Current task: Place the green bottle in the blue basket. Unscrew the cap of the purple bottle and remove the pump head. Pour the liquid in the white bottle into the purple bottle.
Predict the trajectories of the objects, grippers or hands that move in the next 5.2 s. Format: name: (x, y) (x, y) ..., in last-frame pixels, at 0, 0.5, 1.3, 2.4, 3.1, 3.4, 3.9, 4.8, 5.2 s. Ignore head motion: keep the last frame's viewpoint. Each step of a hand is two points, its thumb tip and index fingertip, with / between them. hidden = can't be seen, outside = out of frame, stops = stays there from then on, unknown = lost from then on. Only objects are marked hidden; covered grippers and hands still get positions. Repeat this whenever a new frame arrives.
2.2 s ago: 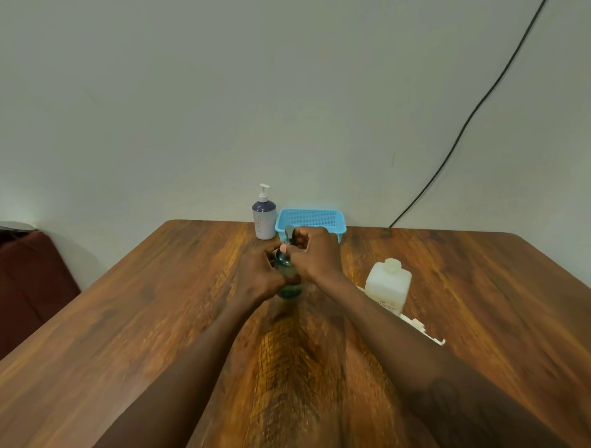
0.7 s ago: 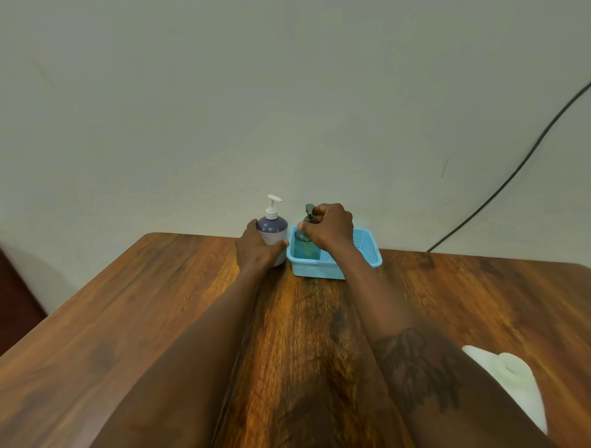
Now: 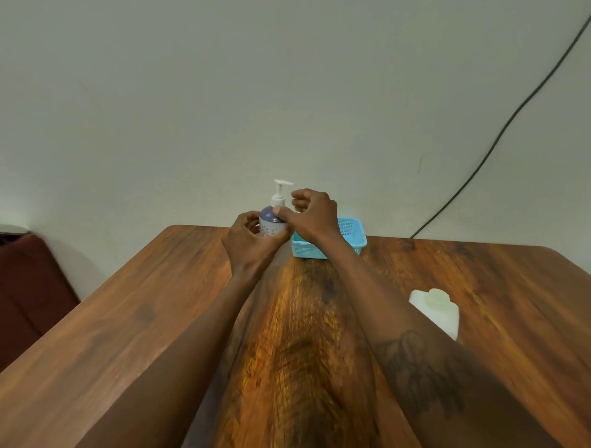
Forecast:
purple bottle: (272, 228) (308, 280) (380, 389) (333, 377) (296, 354) (301, 356) (355, 358) (399, 364) (398, 363)
small white pump head: (278, 198) (314, 231) (406, 323) (358, 291) (349, 353) (349, 371) (416, 420) stops
white rectangular bottle: (436, 316) (436, 316) (436, 316) (436, 316) (436, 316) (436, 316) (424, 342) (440, 303) (437, 290)
left hand: (289, 224)/(263, 214) (340, 264)/(300, 229) (405, 358)/(380, 308) (354, 364)/(329, 311) (321, 346)/(284, 301) (326, 348)/(289, 301) (378, 356)/(337, 301) (426, 358)/(382, 297) (428, 358)/(382, 298)
right hand: (275, 208)/(291, 197) (293, 231)/(309, 228) (340, 308)/(366, 296) (342, 280)/(340, 245) (325, 341)/(330, 330) (334, 364)/(340, 354) (408, 315)/(425, 284) (412, 316)/(446, 266) (427, 311)/(451, 261)

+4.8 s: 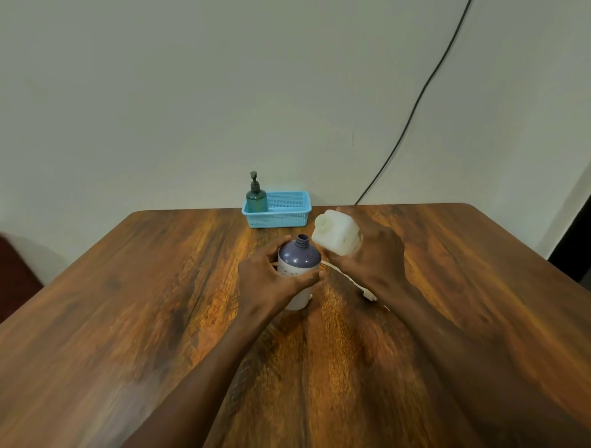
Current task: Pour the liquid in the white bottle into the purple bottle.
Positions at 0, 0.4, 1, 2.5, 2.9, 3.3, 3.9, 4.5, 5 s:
white rectangular bottle: (347, 239) (345, 231) (342, 226) (348, 223) stops
left hand: (323, 271)/(296, 235) (324, 270)/(296, 235) (320, 270)/(293, 236) (317, 278)/(290, 242) stops
right hand: (322, 248)/(343, 207) (337, 245)/(345, 203) (337, 244)/(337, 202) (344, 240)/(333, 201) (344, 239)/(333, 200) (342, 240)/(331, 202) stops

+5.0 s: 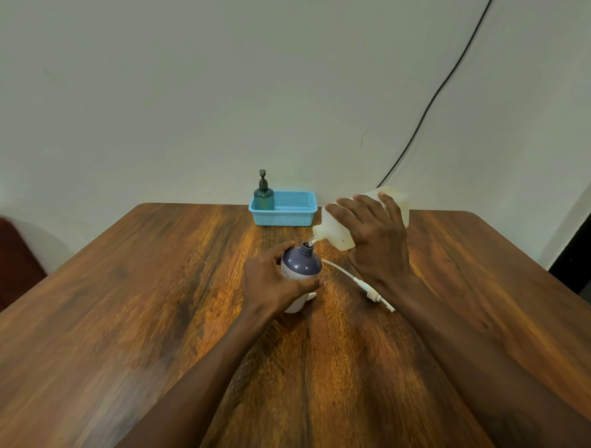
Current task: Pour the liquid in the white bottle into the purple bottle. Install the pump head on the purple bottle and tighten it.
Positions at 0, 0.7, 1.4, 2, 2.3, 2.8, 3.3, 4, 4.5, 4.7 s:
purple bottle: (299, 276) (299, 278) (301, 280) (302, 282) (302, 282) (302, 282) (306, 283) (305, 287) (310, 293) (319, 296)
white rectangular bottle: (358, 220) (359, 219) (361, 217) (362, 216) (361, 217) (354, 227) (351, 260) (344, 263) (341, 268) (333, 270)
left hand: (323, 280)/(298, 242) (323, 281)/(294, 244) (324, 284)/(296, 245) (324, 285)/(297, 246) (325, 286)/(298, 248) (327, 287)/(301, 247) (330, 286)/(301, 247) (325, 292)/(296, 251) (332, 298)/(304, 255) (343, 301)/(314, 258)
right hand: (345, 239)/(338, 202) (344, 238)/(336, 204) (346, 237)/(336, 205) (345, 236)/(331, 208) (345, 236)/(329, 210) (336, 250)/(329, 214) (329, 263)/(352, 227) (324, 262)/(346, 228) (330, 279)/(351, 237) (347, 303)/(362, 263)

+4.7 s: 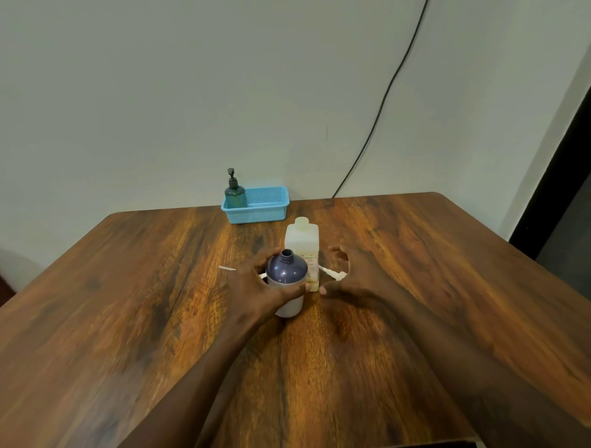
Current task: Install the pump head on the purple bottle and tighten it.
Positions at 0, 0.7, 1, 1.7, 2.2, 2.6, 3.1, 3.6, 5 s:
purple bottle: (287, 283) (251, 295) (225, 298) (209, 295) (214, 274) (220, 274) (233, 270) (244, 268) (254, 254)
small white pump head: (262, 275) (275, 290) (246, 284) (212, 263) (237, 206) (239, 199) (199, 226) (204, 218) (227, 200)
left hand: (309, 284)/(281, 247) (268, 297)/(240, 264) (247, 297)/(219, 266) (230, 291)/(203, 259) (236, 269)/(203, 240) (240, 271)/(210, 242) (254, 267)/(228, 231) (268, 262)/(240, 225) (274, 243)/(245, 209)
right hand: (319, 288)/(332, 249) (275, 290)/(281, 276) (260, 289)/(265, 283) (234, 259)/(245, 247) (265, 211)/(270, 208) (269, 201)/(271, 204) (241, 239)/(231, 218) (238, 243)/(245, 221) (240, 221)/(241, 187)

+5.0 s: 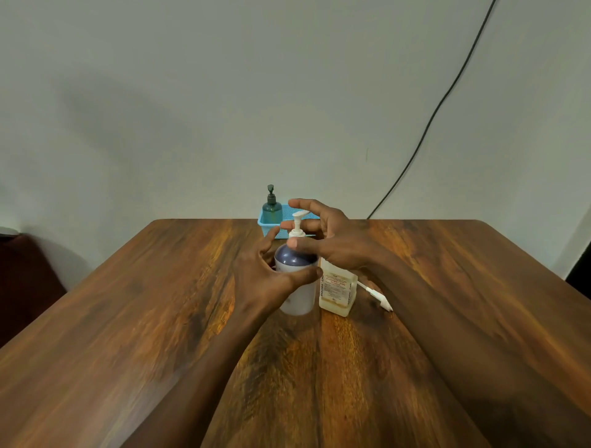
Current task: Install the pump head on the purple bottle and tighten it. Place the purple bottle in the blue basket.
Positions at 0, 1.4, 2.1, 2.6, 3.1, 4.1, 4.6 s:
purple bottle: (296, 276) (294, 245) (302, 193) (304, 195) (308, 206) stops
small white pump head: (297, 232) (295, 206) (307, 164) (308, 174) (308, 191) stops
left hand: (318, 268)/(290, 230) (308, 233)/(293, 215) (318, 185)/(303, 170) (312, 189)/(304, 183) (310, 206)/(302, 201) (332, 231)/(323, 229) (365, 284)/(328, 253)
right hand: (286, 243)/(288, 208) (293, 210)/(303, 194) (302, 168)/(308, 167) (302, 178)/(308, 178) (303, 197)/(309, 193) (346, 232)/(345, 226) (390, 286)/(378, 293)

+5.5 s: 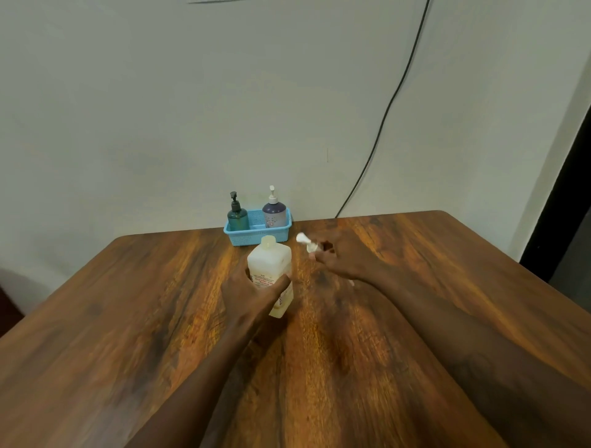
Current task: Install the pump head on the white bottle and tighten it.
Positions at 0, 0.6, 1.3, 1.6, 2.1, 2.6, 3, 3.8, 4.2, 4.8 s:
white rectangular bottle: (272, 276) (261, 274) (267, 239) (270, 246) (274, 240) (278, 246) (277, 239) (288, 247) (294, 244) (315, 228)
large cream-white pump head: (314, 248) (295, 158) (267, 190) (270, 199) (275, 191) (277, 198) (279, 193) (285, 195) (291, 190) (315, 185)
left hand: (286, 275)/(255, 255) (279, 275)/(249, 248) (285, 232)/(255, 210) (290, 237)/(262, 215) (292, 232)/(264, 206) (294, 239)/(269, 214) (297, 234)/(268, 205) (297, 232)/(280, 209) (302, 229)/(285, 204) (326, 217)/(308, 196)
right hand: (311, 247)/(304, 237) (290, 162)/(292, 149) (264, 195)/(262, 183) (251, 206)/(279, 199) (263, 196)/(278, 182) (265, 205)/(278, 194) (268, 197)/(266, 189) (279, 196)/(277, 192) (280, 192)/(280, 160) (304, 188)/(313, 165)

